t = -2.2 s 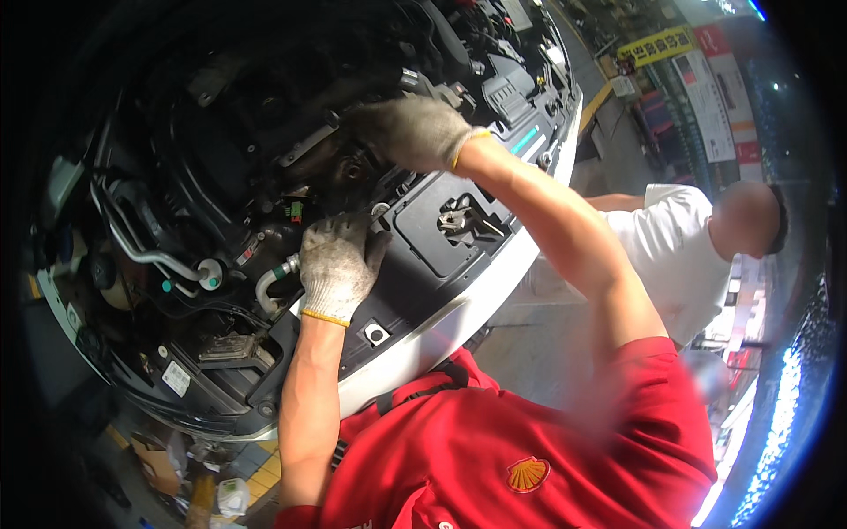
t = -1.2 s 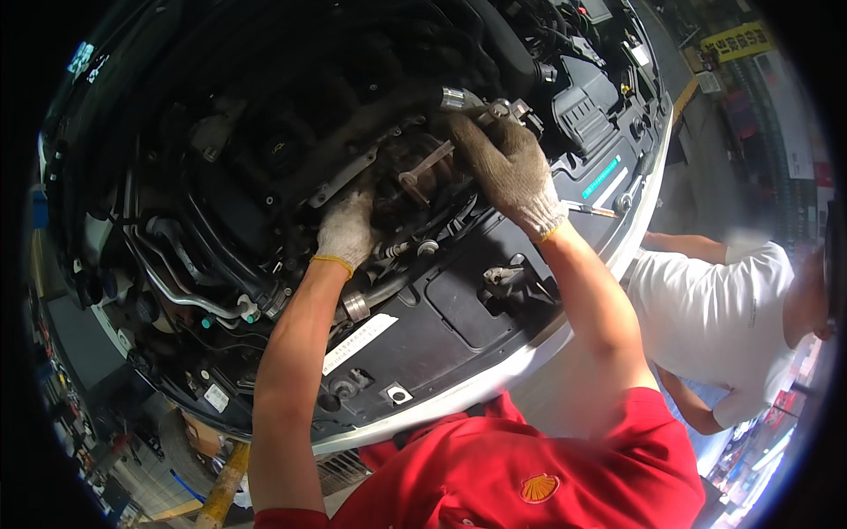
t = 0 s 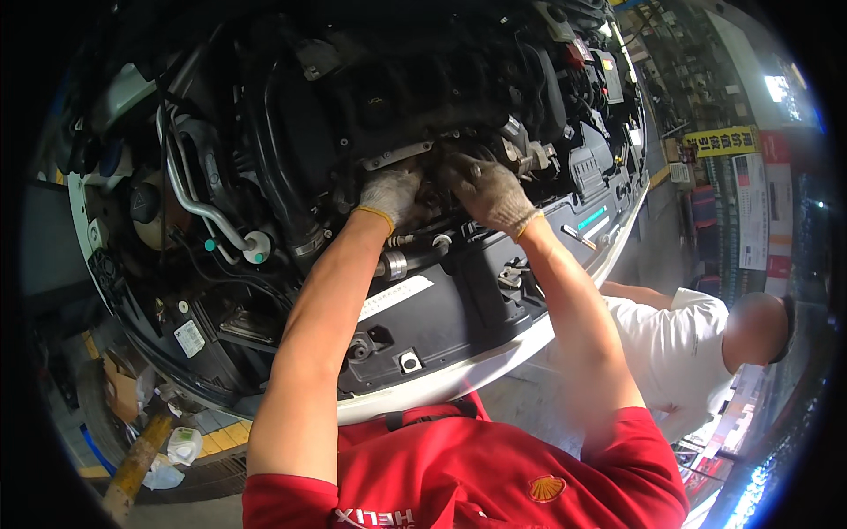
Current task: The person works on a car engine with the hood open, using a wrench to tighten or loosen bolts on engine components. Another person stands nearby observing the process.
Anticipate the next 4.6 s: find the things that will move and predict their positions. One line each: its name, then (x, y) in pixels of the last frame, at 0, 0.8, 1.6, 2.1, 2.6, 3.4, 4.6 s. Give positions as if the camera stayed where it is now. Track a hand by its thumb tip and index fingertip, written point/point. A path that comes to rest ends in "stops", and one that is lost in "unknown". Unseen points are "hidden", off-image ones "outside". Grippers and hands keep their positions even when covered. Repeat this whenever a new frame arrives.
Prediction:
L-shaped metal socket wrench: (443, 161) (445, 160) (459, 176) (428, 125) (456, 164) hidden (449, 129)
left hand: (424, 212)/(424, 163) (421, 206)/(422, 156) (395, 278)/(375, 250) (393, 270)/(375, 251) (239, 484)/(235, 481) unknown
right hand: (446, 169)/(443, 156) (439, 161)/(446, 167) (456, 175)/(453, 165) (414, 127)/(429, 135) (446, 153)/(441, 136) (433, 203)/(427, 185) (428, 135)/(440, 131)

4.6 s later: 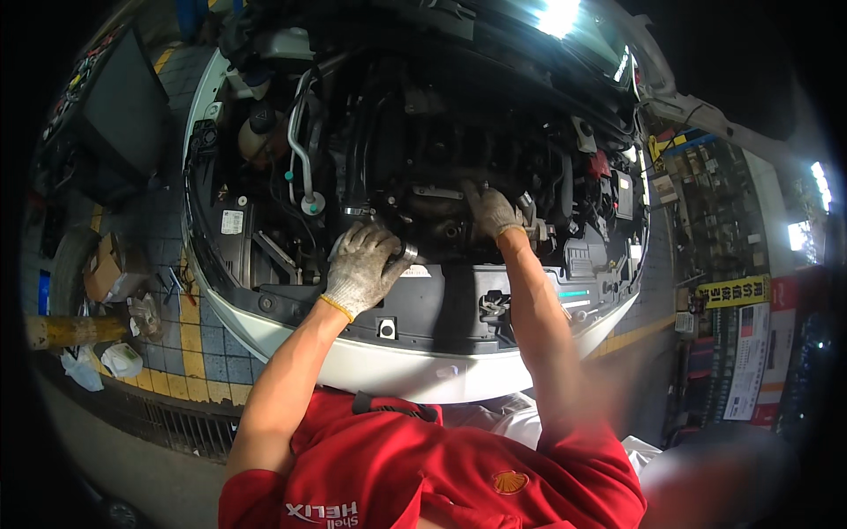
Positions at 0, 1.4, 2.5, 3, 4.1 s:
L-shaped metal socket wrench: (478, 192) (470, 210) (460, 241) (467, 183) (474, 191)
right hand: (461, 188)/(471, 193) (458, 211)/(459, 205) (456, 237)/(461, 236) (460, 190)/(464, 181) (458, 183)/(465, 202)

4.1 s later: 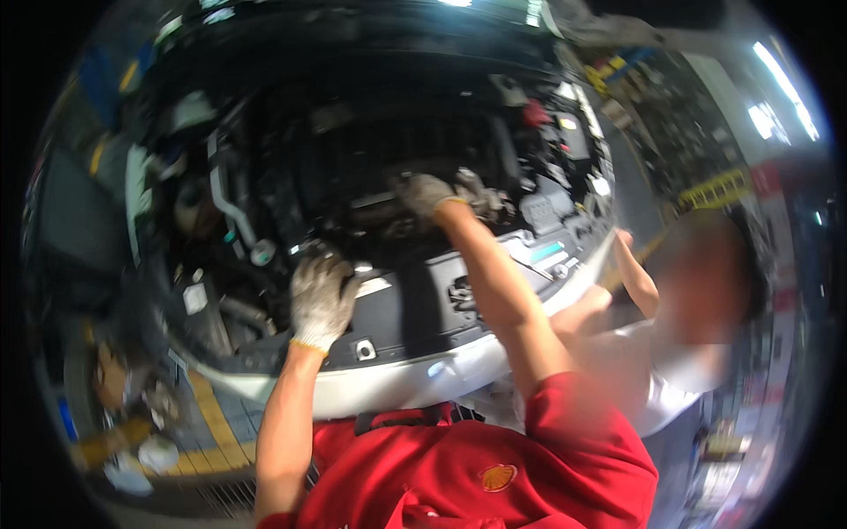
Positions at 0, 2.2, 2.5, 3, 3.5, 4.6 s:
L-shaped metal socket wrench: (408, 183) (411, 239) (418, 207) (434, 199) (425, 233) (411, 173)
left hand: (355, 281)/(344, 270) (355, 282)/(343, 272) (358, 275)/(346, 268) (365, 275)/(352, 265) (73, 399)/(73, 399) (368, 285)/(352, 265)
right hand: (388, 181)/(404, 195) (405, 234)/(406, 228) (406, 202)/(413, 203) (420, 198)/(419, 187) (418, 233)/(418, 223) (394, 173)/(405, 176)

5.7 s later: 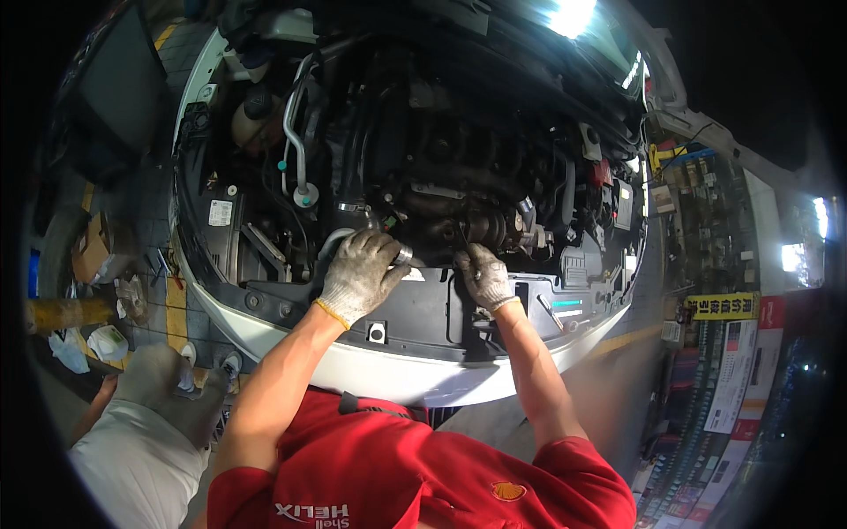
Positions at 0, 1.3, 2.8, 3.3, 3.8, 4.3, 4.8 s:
L-shaped metal socket wrench: (470, 251) (472, 187) (468, 192) (461, 251) (470, 211) (468, 197) (466, 235)
right hand: (464, 249)/(466, 236) (464, 181)/(468, 192) (463, 188)/(464, 195) (456, 251)/(460, 246) (458, 215)/(461, 216) (464, 191)/(469, 198) (456, 239)/(458, 235)

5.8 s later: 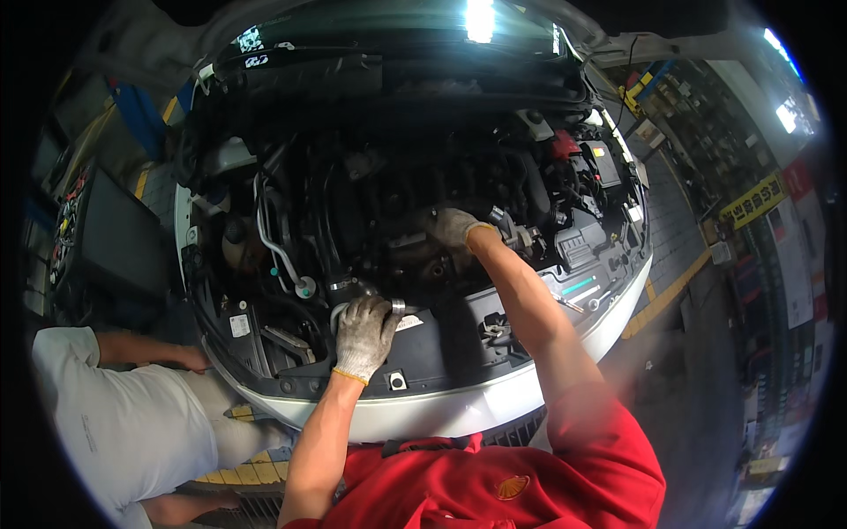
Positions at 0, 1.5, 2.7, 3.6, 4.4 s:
L-shaped metal socket wrench: (434, 221) (448, 272) (440, 222) (456, 248) (442, 220)
right hand: (417, 223)/(429, 224) (444, 272)/(449, 269) (428, 225)/(443, 227) (436, 242)/(444, 243) (421, 221)/(440, 220)

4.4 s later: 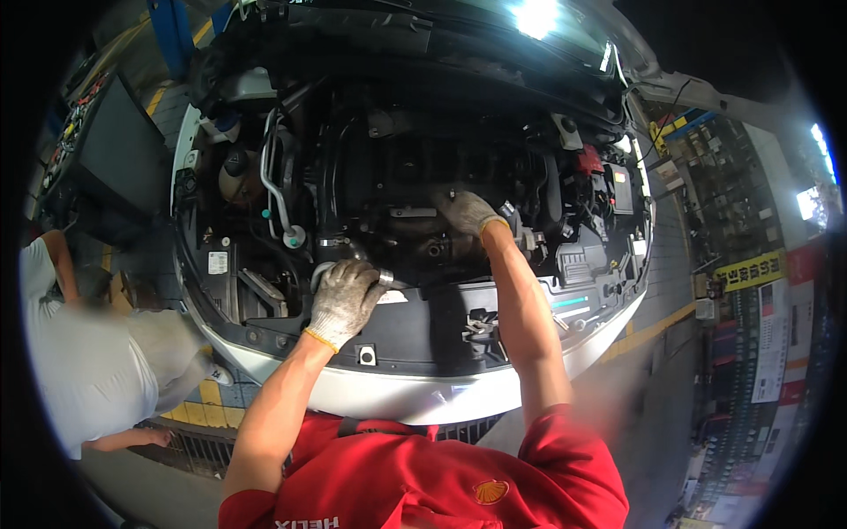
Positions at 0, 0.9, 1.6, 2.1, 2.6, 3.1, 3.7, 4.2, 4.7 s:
L-shaped metal socket wrench: (449, 202) (446, 265) (446, 268) (452, 259) (454, 252) (445, 262) (451, 261) (466, 229) (442, 265)
left hand: (381, 289)/(372, 277) (408, 259)/(402, 251) (435, 221)/(413, 243) (433, 223)/(411, 226) (428, 216)/(410, 217) (427, 226)/(421, 214) (423, 232)/(414, 230) (405, 282)/(392, 267) (400, 281)/(394, 271)
right hand: (427, 197)/(446, 202) (440, 272)/(444, 268) (440, 278)/(441, 278) (430, 271)/(431, 272) (439, 261)/(438, 260) (439, 272)/(438, 273) (451, 262)/(454, 253) (455, 215)/(461, 214) (440, 261)/(446, 255)

